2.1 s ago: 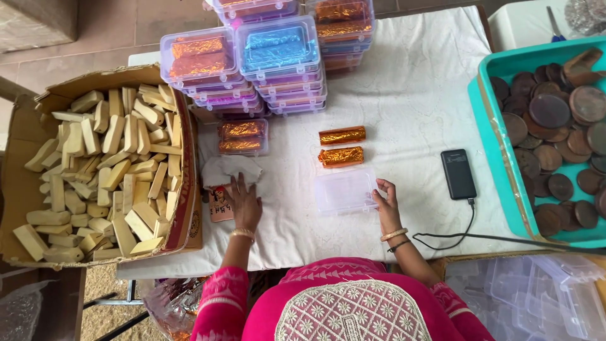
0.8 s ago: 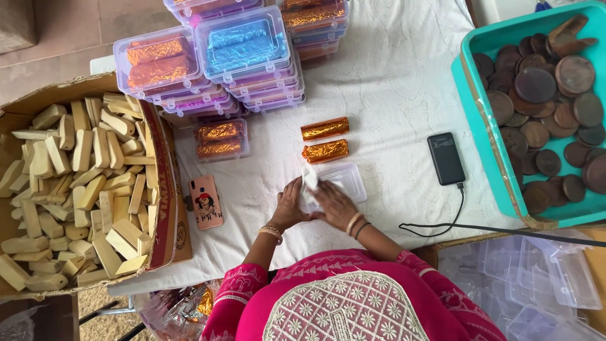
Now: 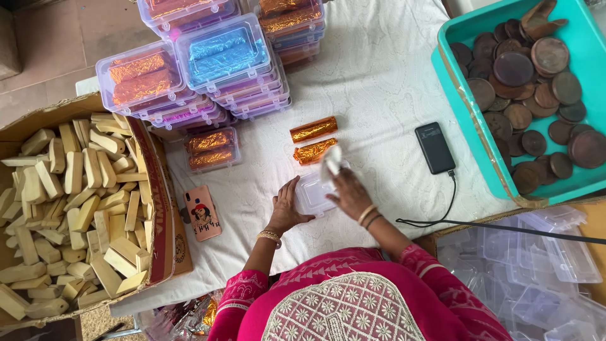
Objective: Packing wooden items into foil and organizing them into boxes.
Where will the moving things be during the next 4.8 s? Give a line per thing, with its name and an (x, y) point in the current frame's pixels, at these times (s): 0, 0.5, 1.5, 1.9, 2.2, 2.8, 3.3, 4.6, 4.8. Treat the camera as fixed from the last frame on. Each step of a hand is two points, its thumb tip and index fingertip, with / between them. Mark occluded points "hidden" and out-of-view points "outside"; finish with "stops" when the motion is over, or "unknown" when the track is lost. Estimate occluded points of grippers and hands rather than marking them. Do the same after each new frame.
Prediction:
white wiping cloth: (331, 161) (362, 172) (359, 188) (363, 188) (310, 182) (332, 187) (340, 198) (176, 185) (176, 182)
clear hinged plastic box: (322, 190) (339, 185) (335, 197) (322, 198) (324, 196) (322, 202) (322, 196) (328, 198) (331, 200)
left hand: (314, 223)/(297, 177) (332, 217)/(312, 188) (288, 198)/(306, 196) (286, 199)/(289, 201) (297, 205)/(302, 207) (291, 200)/(295, 204) (293, 190)/(296, 191) (176, 198)/(176, 188) (200, 202)/(192, 194)
right hand: (323, 196)/(329, 175) (375, 171)/(359, 161) (375, 180)/(353, 172) (355, 192)/(363, 187) (303, 197)/(306, 179) (346, 200)/(339, 191) (346, 209)/(342, 201) (339, 241)/(343, 226) (342, 241)/(344, 231)

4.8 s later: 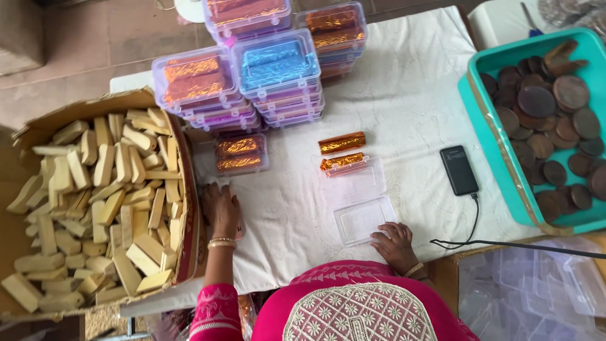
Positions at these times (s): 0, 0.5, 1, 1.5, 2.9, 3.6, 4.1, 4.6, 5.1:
white wiping cloth: (208, 178) (213, 190) stops
clear hinged plastic box: (362, 204) (389, 192) (389, 179) (391, 173) (397, 154) stops
crinkled orange foil roll: (344, 164) (344, 164) (345, 159) (347, 155) (386, 157) (411, 165) (417, 162) (425, 158) (438, 146)
left hand: (235, 198)/(227, 189) (304, 196)/(305, 186) (343, 173)/(336, 146) (340, 167)/(337, 148) (359, 175)/(360, 156) (379, 191)/(381, 172) (385, 190)/(378, 177) (380, 187)/(380, 181) (380, 191)/(374, 178)
right hand: (372, 245)/(374, 235) (401, 230)/(396, 226) (403, 216)/(399, 213) (404, 211)/(401, 207) (392, 166)/(389, 160) (402, 179)/(410, 179) (402, 185)/(410, 174) (401, 191)/(401, 185) (403, 192)/(408, 177)

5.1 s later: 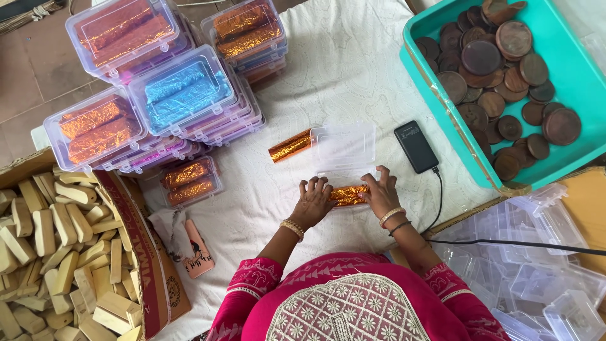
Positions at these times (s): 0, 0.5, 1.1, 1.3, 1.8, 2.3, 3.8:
clear hinged plastic box: (345, 165) (346, 165) (335, 160) (328, 158) (315, 157) (317, 151) (317, 157)
crinkled orange foil roll: (348, 195) (329, 170) (329, 170) (329, 170) (329, 170) (329, 170) (312, 165)
smooth orange foil roll: (292, 146) (299, 140) (288, 147) (278, 156) (285, 178) (324, 168) (319, 168)
left hand: (336, 202)/(329, 189) (301, 158)/(290, 134) (289, 160)/(279, 143) (279, 170)/(268, 154) (286, 194)/(277, 177) (320, 181)/(312, 162) (311, 198)/(318, 182)
right hand: (361, 196)/(363, 180) (369, 187)/(372, 174) (360, 181)/(363, 169) (353, 178)/(357, 165) (338, 177)/(343, 163) (338, 171)/(335, 156) (335, 190)/(328, 175)

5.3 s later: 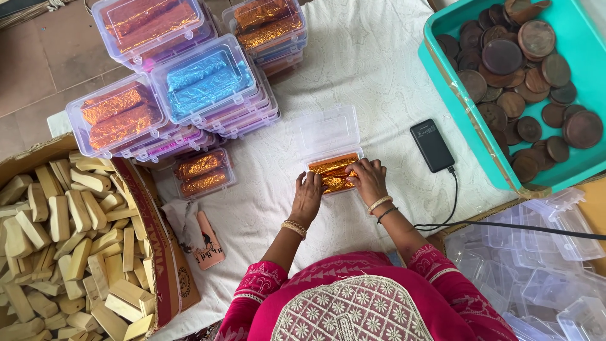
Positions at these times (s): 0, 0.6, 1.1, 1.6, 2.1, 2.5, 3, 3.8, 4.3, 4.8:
clear hinged plastic box: (331, 153) (331, 153) (331, 153) (331, 153) (331, 153) (331, 153) (331, 153) (331, 153) (332, 152) (337, 167)
left hand: (325, 186)/(320, 181) (322, 187)/(319, 183) (323, 189)/(318, 181) (320, 188)/(318, 181) (323, 188)/(319, 180) (322, 187)/(318, 180) (324, 187)/(320, 184) (317, 192)/(317, 186) (307, 146)/(290, 128) (318, 169)/(313, 153)
right hand: (348, 179)/(347, 171) (347, 179)/(354, 170) (355, 172)/(354, 170) (359, 175)/(354, 167) (360, 171)/(354, 166) (359, 170)/(355, 168) (360, 171)/(354, 169) (354, 196)/(350, 182) (356, 197)/(351, 183) (371, 191)/(373, 181)

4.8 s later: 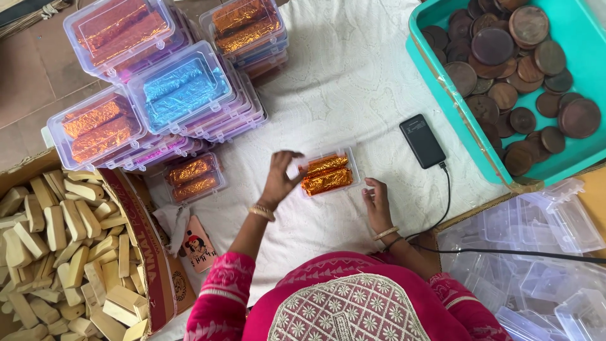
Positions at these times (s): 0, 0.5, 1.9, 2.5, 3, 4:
white wiping cloth: (172, 225) (172, 225) (172, 225) (172, 225) (172, 225) (277, 227)
clear hinged plastic box: (327, 169) (326, 175) (186, 188) (182, 185) stops
crinkled orange foil roll: (328, 182) (328, 182) (189, 194) (184, 192) stops
smooth orange foil roll: (325, 166) (324, 167) (180, 181) stops
left hand: (308, 172)/(302, 155) (310, 197)/(298, 179) (165, 206)/(160, 200) (197, 221)/(186, 219) (239, 255)/(238, 249) (276, 271)/(280, 244)
right hand: (362, 191)/(364, 180) (357, 186)/(361, 174) (329, 219)/(329, 202) (330, 218)/(329, 205) (332, 214)/(330, 202) (304, 234)/(300, 215)

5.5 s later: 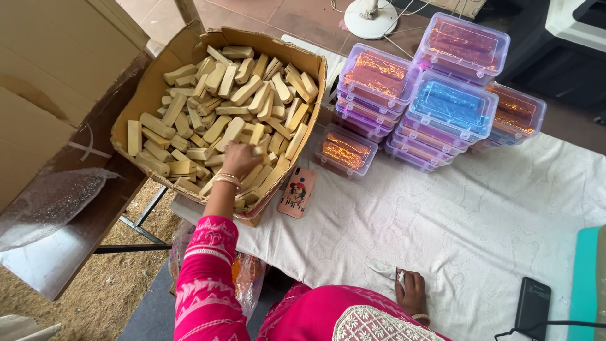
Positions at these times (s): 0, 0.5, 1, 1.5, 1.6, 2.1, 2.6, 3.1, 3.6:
white wiping cloth: (384, 273) (385, 271) (388, 270) (389, 269) (387, 268) (389, 271) (398, 251) (422, 252) (421, 285)
pale wooden block: hidden hidden hidden (250, 153) (252, 156) (307, 220) (371, 236) (435, 251) (414, 272)
left hand: (263, 157)/(257, 155) (253, 136)/(246, 140) (247, 141)/(239, 116) (253, 164)/(247, 158) (254, 165)/(251, 163) (310, 225)/(312, 215) (394, 275)/(388, 275) (435, 263)/(435, 241) (417, 275)/(424, 265)
right hand: (397, 282)/(400, 271) (398, 280)/(400, 268) (399, 280)/(402, 267) (402, 280)/(406, 269) (401, 280)/(407, 270) (401, 280)/(407, 271) (405, 270)/(403, 255) (440, 259)/(424, 245) (400, 284)/(406, 274)

